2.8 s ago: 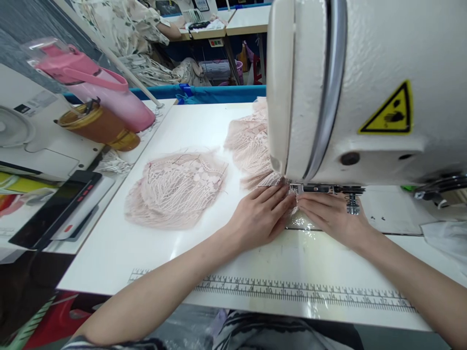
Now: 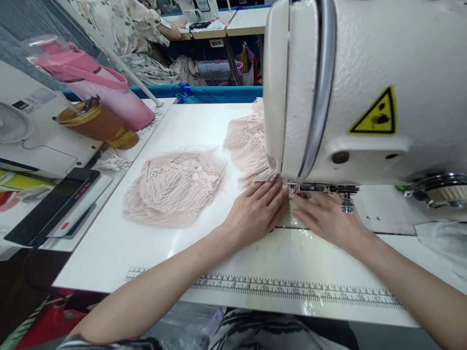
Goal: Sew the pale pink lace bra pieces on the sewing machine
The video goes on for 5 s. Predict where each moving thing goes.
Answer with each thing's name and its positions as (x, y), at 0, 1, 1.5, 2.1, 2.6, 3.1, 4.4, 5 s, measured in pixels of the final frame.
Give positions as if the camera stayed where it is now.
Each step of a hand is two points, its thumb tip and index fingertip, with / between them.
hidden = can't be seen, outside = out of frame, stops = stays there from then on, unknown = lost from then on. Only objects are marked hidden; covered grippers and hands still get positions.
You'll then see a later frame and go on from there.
pale pink lace bra piece: (267, 181) (270, 174) (264, 170) stops
pale pink lace bra piece: (178, 185) (178, 185) (176, 184) (249, 221) (271, 230) (269, 216) (266, 205) (265, 206)
left hand: (284, 208)/(288, 192) (273, 159)/(275, 154) (196, 194)/(192, 174) (225, 225)/(237, 234) (284, 246)/(291, 242) (288, 218)/(297, 200) (284, 210)/(294, 194) (242, 243)/(254, 236)
right hand: (297, 212)/(292, 195) (312, 197)/(306, 183) (307, 198)/(307, 184) (308, 197)/(307, 185) (316, 213)/(297, 215) (315, 203)/(302, 207) (311, 202)/(297, 202) (309, 212)/(293, 212)

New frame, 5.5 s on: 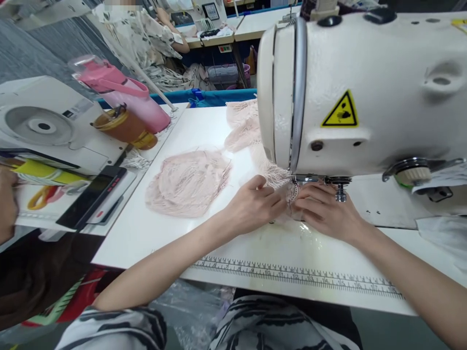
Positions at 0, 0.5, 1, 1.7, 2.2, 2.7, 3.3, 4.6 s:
pale pink lace bra piece: (274, 193) (273, 194) (273, 191) (272, 189) (271, 188) (271, 188) (270, 184) (267, 182)
left hand: (275, 196)/(274, 205) (284, 207)/(295, 195) (277, 208)/(292, 194) (274, 207)/(291, 189) (280, 208)/(290, 188) (284, 207)/(293, 188) (276, 203)/(291, 192) (287, 207)/(288, 189)
right hand: (306, 205)/(296, 205) (302, 205)/(292, 211) (298, 206)/(288, 214) (300, 203)/(289, 209) unknown

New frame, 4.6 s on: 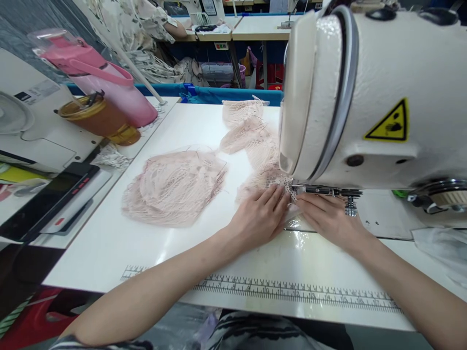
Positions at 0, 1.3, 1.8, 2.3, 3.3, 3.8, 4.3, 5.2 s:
pale pink lace bra piece: (267, 190) (268, 187) (275, 197) (270, 195) (271, 194) (269, 191) (269, 190) (269, 186)
left hand: (288, 217)/(289, 197) (282, 205)/(286, 201) (282, 217)/(275, 221) (286, 230)/(295, 206) (279, 227)/(294, 200) (284, 224)/(296, 200) (285, 225)/(298, 200) (285, 216)/(292, 210)
right hand: (307, 206)/(297, 204) (307, 206)/(294, 208) (296, 227)/(292, 230) (298, 230)/(289, 233) (295, 228)/(291, 232) (308, 220)/(298, 226) (307, 212)/(307, 215) (302, 216)/(295, 218)

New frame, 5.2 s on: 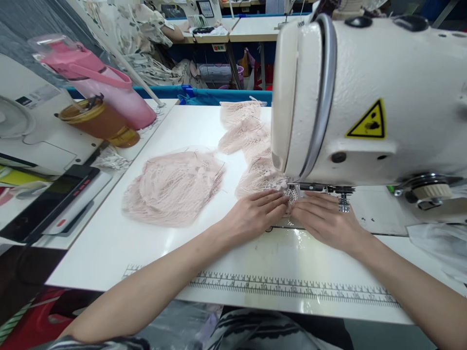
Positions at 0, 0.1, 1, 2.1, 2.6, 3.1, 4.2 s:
left hand: (282, 214)/(289, 208) (282, 213)/(288, 208) (282, 214)/(291, 205) (278, 209)/(286, 198) (285, 212)/(288, 197) stops
right hand: (299, 214)/(292, 216) (300, 213)/(292, 215) (302, 210)/(295, 214) (301, 209)/(289, 211) (304, 202)/(296, 201) (305, 199)/(294, 197) (296, 210)/(290, 201)

